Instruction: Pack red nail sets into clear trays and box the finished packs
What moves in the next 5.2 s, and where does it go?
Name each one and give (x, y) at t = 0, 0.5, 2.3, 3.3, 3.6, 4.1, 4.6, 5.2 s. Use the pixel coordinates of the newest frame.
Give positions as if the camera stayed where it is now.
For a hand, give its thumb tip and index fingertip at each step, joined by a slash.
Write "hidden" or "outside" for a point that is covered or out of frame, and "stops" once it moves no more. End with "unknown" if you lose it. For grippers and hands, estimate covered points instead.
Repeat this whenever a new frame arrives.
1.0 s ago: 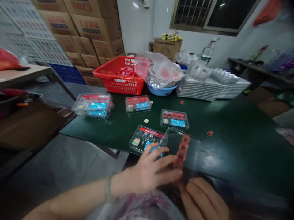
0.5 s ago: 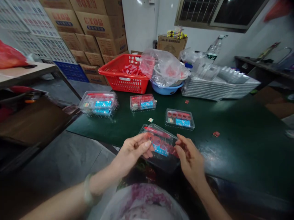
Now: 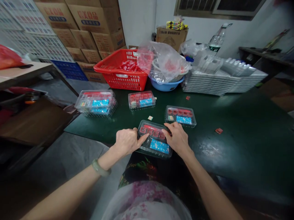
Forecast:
clear nail pack with blue card: (155, 141) (159, 141) (142, 97) (128, 95) (114, 94) stops
clear nail pack with blue card: (181, 116) (181, 116) (142, 101) (127, 99) (112, 98) hidden hidden hidden
clear nail pack with blue card: (142, 100) (142, 100) (142, 104) (126, 103) (113, 102) hidden hidden hidden
stack of finished nail packs: (96, 103) (96, 103) (96, 103) (105, 122) (118, 123) (154, 114) (145, 127) (104, 109)
left hand: (148, 135)/(135, 134) (154, 154)/(160, 128) unknown
right hand: (165, 130)/(164, 124) (166, 130)/(165, 124) (151, 92)/(152, 93) (135, 93)/(138, 97) (125, 90)/(131, 96) (164, 101)/(163, 103) (155, 112)/(153, 110) (114, 100)/(116, 103)

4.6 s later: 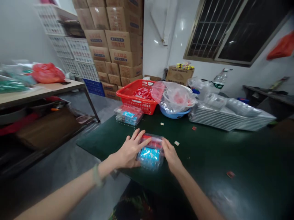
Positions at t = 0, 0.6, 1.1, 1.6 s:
stack of finished nail packs: (151, 152) (117, 128) (117, 130) (116, 132)
left hand: (137, 162)/(151, 137) (106, 135)/(117, 118) unknown
right hand: (162, 139)/(161, 136) (128, 121)/(128, 123) unknown

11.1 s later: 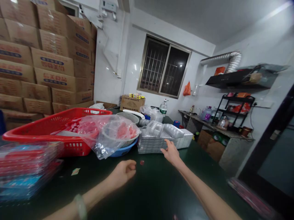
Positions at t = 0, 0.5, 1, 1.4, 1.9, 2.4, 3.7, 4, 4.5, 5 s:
stack of empty clear trays: (174, 131) (174, 131) (174, 131) (172, 130) (178, 134) hidden outside outside outside outside
left hand: (136, 172)/(137, 165) (135, 177)/(135, 174) (133, 180)/(132, 177) (126, 190)/(125, 185) (123, 199)/(123, 195) outside/(125, 188) outside outside unknown
right hand: (163, 149)/(164, 141) (157, 135)/(155, 130) (155, 135)/(153, 125) (176, 137)/(173, 129) (183, 140)/(180, 133) unknown

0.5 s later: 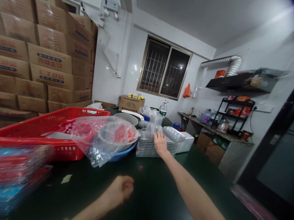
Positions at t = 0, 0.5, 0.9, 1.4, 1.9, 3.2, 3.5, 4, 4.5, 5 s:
stack of empty clear trays: (174, 134) (174, 134) (174, 133) (180, 138) hidden hidden hidden hidden outside outside
left hand: (133, 187)/(133, 182) (131, 190)/(130, 185) (122, 202)/(122, 196) (118, 214)/(119, 208) outside/(122, 202) unknown
right hand: (157, 139)/(155, 134) (155, 139)/(154, 128) (177, 141)/(174, 133) (185, 145)/(182, 138) unknown

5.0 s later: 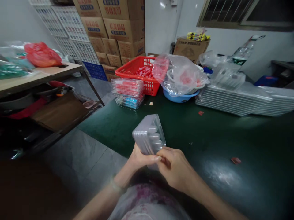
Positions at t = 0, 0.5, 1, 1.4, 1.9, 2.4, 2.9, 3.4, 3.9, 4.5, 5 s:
stack of empty clear trays: (149, 138) (126, 140) (136, 140) (140, 142) (140, 142) (140, 140) (96, 140) (127, 144) (131, 145) (70, 144) (121, 144)
left hand: (159, 158)/(156, 146) (123, 146)/(126, 141) (137, 141)/(139, 135) (144, 150)/(148, 142) (144, 151)/(149, 145) (148, 148)/(148, 137) (95, 147)/(94, 145) (132, 151)/(135, 140) (137, 152)/(140, 148) (68, 152)/(68, 145) (123, 154)/(126, 138)
right hand: (161, 160)/(161, 167) (172, 121)/(170, 123) (152, 129)/(154, 130) (145, 153)/(144, 157) (146, 154)/(145, 156) (149, 151)/(148, 157) (159, 134)/(157, 136) (128, 161)/(132, 163) (138, 157)/(137, 164) (143, 150)/(142, 153) (121, 166)/(127, 166)

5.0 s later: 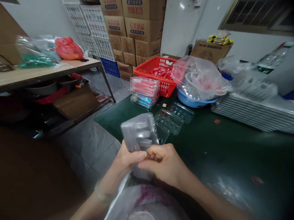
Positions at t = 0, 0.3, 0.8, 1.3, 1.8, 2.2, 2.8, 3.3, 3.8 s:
stack of empty clear trays: (140, 142) (151, 145) (158, 144) (159, 142) (152, 138) (162, 147) (182, 151) (181, 150) (181, 147)
single clear plastic tray: hidden hidden hidden hidden (206, 120) (204, 121) (214, 122) stops
left hand: (143, 152)/(144, 136) (157, 157)/(161, 143) (165, 155)/(164, 154) (167, 151)/(166, 145) (154, 142)/(154, 135) (164, 152)/(162, 136) (192, 156)/(193, 149) (191, 156)/(189, 147) (192, 155)/(193, 149)
right hand: (141, 164)/(145, 164) (155, 162)/(157, 170) (162, 159)/(162, 166) (165, 155)/(165, 163) (213, 136)/(212, 139) (207, 130)/(204, 131) (185, 164)/(186, 163) (188, 159)/(186, 164) (187, 163)/(189, 170)

